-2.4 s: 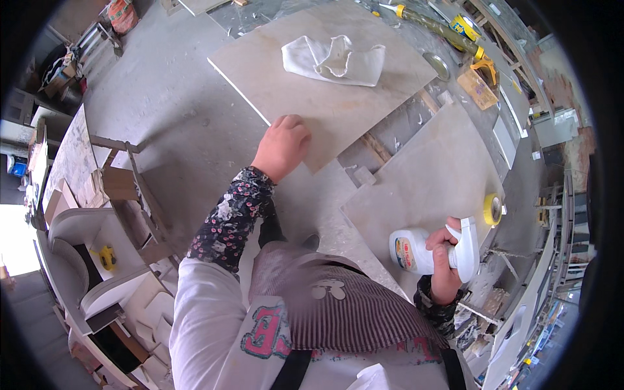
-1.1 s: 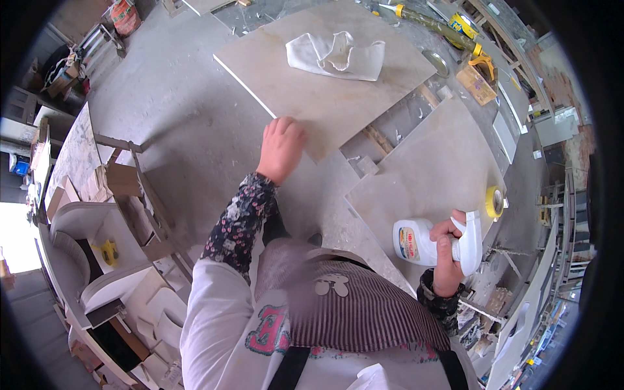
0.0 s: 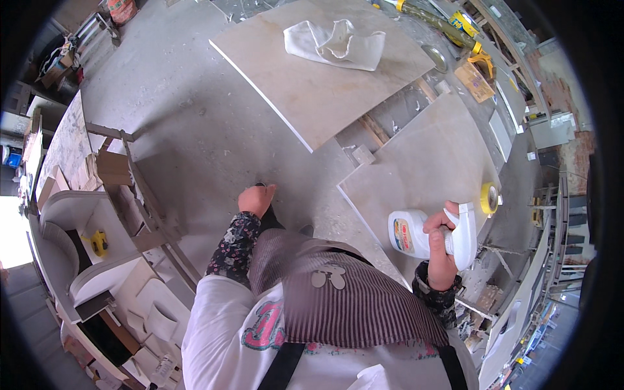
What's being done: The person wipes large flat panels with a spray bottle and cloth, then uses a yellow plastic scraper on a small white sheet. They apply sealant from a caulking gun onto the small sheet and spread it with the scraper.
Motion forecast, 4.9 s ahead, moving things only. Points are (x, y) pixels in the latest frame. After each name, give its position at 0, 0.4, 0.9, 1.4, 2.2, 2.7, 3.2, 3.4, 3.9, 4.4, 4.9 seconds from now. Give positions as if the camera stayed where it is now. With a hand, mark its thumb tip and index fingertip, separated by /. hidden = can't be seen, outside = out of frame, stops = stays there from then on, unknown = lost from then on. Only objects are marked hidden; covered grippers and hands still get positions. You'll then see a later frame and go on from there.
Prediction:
white spray bottle: (427, 235) (429, 237) (458, 220) stops
left hand: (270, 194)/(265, 193) (340, 212)/(339, 201) (351, 216)/(346, 213) (345, 230)/(336, 236) (352, 255)/(356, 250) (351, 260)/(353, 258) (384, 290)/(380, 293) (377, 279)/(372, 280) (348, 262)/(345, 261) (364, 259)/(358, 264) (357, 260)/(353, 262)
right hand: (431, 232)/(446, 204) (437, 230)/(451, 203) (457, 210)/(477, 189) (439, 284)/(442, 278) (418, 291)/(421, 289) (415, 295)/(418, 294) (380, 305)/(381, 304) (386, 310)/(390, 306) (412, 290)/(418, 286) (413, 288)/(418, 286) (417, 289)/(419, 288)

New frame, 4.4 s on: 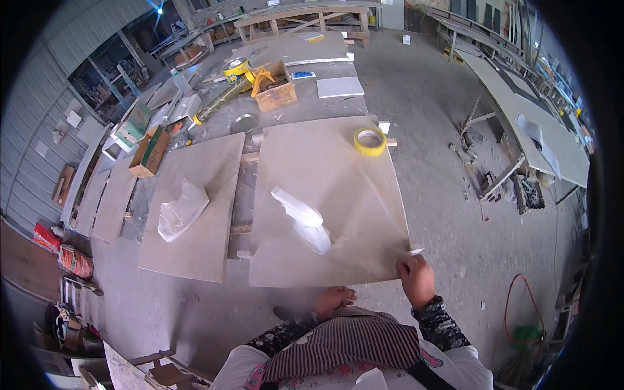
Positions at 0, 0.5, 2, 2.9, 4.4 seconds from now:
small scrap of clear tape: hidden hidden hidden (393, 292) (295, 312)
left hand: (351, 291)/(353, 297) (350, 296)/(351, 299) (344, 296)/(348, 300) (392, 291)/(397, 297) (289, 319)/(293, 302)
right hand: (400, 268)/(403, 262) (402, 266)/(404, 263) (404, 272)/(402, 265) (392, 302)/(394, 298) (299, 311)/(296, 308)

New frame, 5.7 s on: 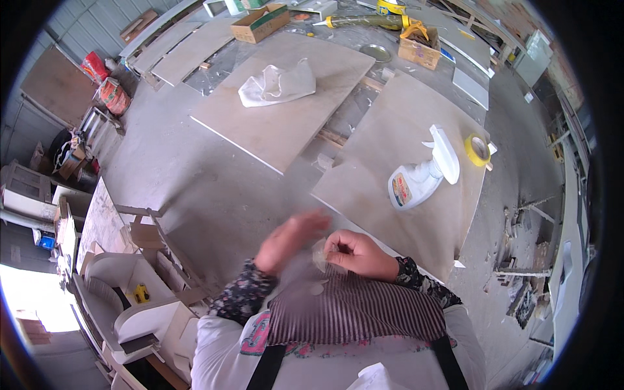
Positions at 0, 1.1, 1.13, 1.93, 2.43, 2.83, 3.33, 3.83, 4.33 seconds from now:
white spray bottle: (421, 179) (421, 179) (421, 179) (421, 179) (421, 179) (421, 179) (417, 175) (410, 173) (406, 171)
white cloth: (277, 85) (277, 85) (277, 85) (277, 85) (277, 85) (277, 85) (283, 85) (299, 132) (212, 158)
small scrap of clear tape: (321, 256) (343, 223) (343, 221) hidden hidden hidden hidden hidden hidden
left hand: (291, 220)/(317, 218) (340, 243)/(349, 228) (339, 240)/(349, 228) (287, 207)/(319, 190) (268, 222)/(273, 216) (243, 167)/(237, 154) (289, 102)/(290, 83) (310, 152)/(310, 132) (210, 154)/(203, 151)
right hand: (330, 257)/(330, 253) (340, 227)/(342, 212) (341, 226)/(343, 211) (290, 275)/(278, 230) (315, 235)/(305, 206) (441, 220)/(441, 206) (416, 197)/(430, 166) (410, 188)/(431, 154) (421, 170)/(442, 136)

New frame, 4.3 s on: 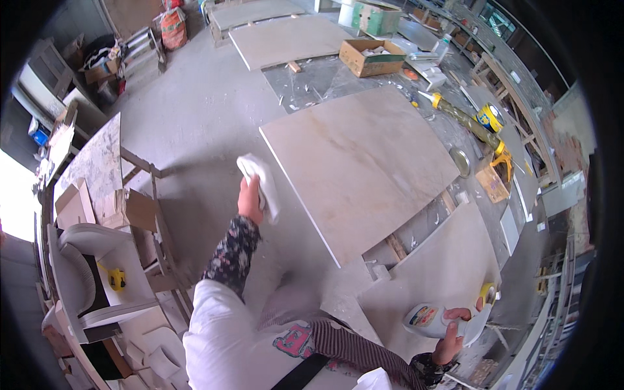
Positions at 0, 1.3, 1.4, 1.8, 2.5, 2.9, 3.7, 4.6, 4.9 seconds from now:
white spray bottle: (444, 322) (440, 388) (440, 388) (443, 388) (447, 384) (444, 384) outside stops
white cloth: (259, 185) (354, 326) (380, 328) (359, 283) (349, 283) (362, 303) (398, 370) (361, 374) (366, 378)
left hand: (259, 180)/(252, 168) (361, 328)/(347, 309) (385, 330)/(373, 310) (362, 279)/(347, 262) (358, 277)/(358, 272) (369, 294)/(366, 283) (406, 363)/(400, 352) (346, 377)/(342, 368) (351, 381)/(347, 371)
right hand: (452, 323)/(479, 299) (436, 388)/(441, 369) (434, 387)/(441, 369) (435, 389)/(442, 374) (440, 385)/(448, 366) (438, 386)/(444, 369) outside/(439, 383) outside/(426, 389) outside/(429, 387)

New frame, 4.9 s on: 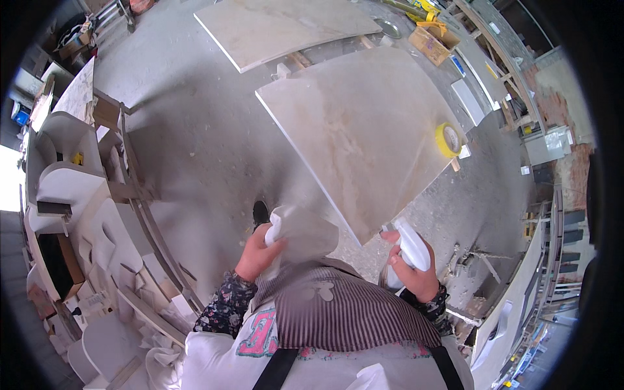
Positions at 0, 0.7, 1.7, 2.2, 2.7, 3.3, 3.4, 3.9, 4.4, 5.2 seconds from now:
white spray bottle: (404, 256) (424, 273) (410, 285) (418, 271) (417, 277) (418, 282) (416, 286) (401, 309) (406, 295) (397, 306)
white cloth: (300, 232) (332, 166) (378, 150) (300, 108) (364, 67) (389, 172) (406, 173) (437, 104) (427, 174) (396, 64)
yellow tape roll: (449, 139) (449, 139) (449, 139) (449, 139) (449, 139) (449, 139) (449, 139) (459, 96) (452, 94) (452, 94)
left hand: (284, 241)/(280, 230) (329, 185)/(324, 143) (377, 188)/(391, 170) (301, 142)/(310, 128) (376, 88)/(379, 73) (368, 199)/(388, 196) (391, 196)/(409, 195) (441, 120)/(445, 113) (410, 191)/(425, 195) (400, 79)/(403, 69)
right hand: (395, 258)/(392, 244) (421, 264)/(427, 244) (407, 279)/(416, 262) (416, 264)/(424, 245) (415, 271)/(424, 254) (416, 276)/(428, 262) (414, 280)/(425, 267) (401, 304)/(412, 295) (405, 289)/(417, 279) (398, 301)/(408, 291)

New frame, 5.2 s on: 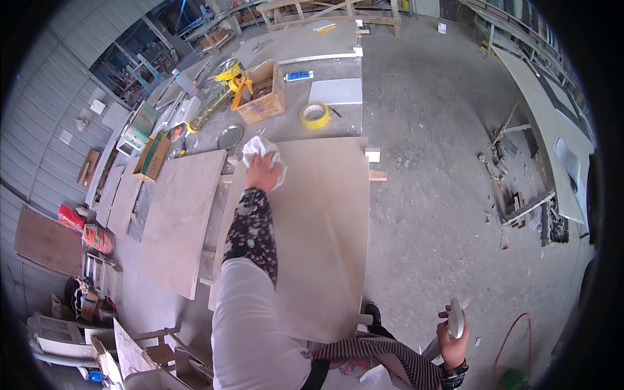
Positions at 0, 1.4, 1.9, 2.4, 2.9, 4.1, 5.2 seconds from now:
white spray bottle: (447, 331) (442, 319) (444, 320) (433, 305) (448, 299) (429, 289) (339, 222)
white cloth: (262, 158) (340, 281) (332, 256) (310, 300) (220, 319) (303, 314) (283, 295)
left hand: (277, 164)/(271, 152) (348, 310)/(357, 293) (350, 281)/(350, 261) (337, 320)/(327, 301) (214, 315)/(211, 313) (294, 315)/(299, 309) (268, 301)/(282, 301)
right hand: (443, 328)/(448, 310) (433, 315)/(431, 296) (436, 316)/(435, 297) (426, 303)/(423, 282) (438, 296)/(433, 274) (413, 286)/(407, 256) (331, 218)/(324, 188)

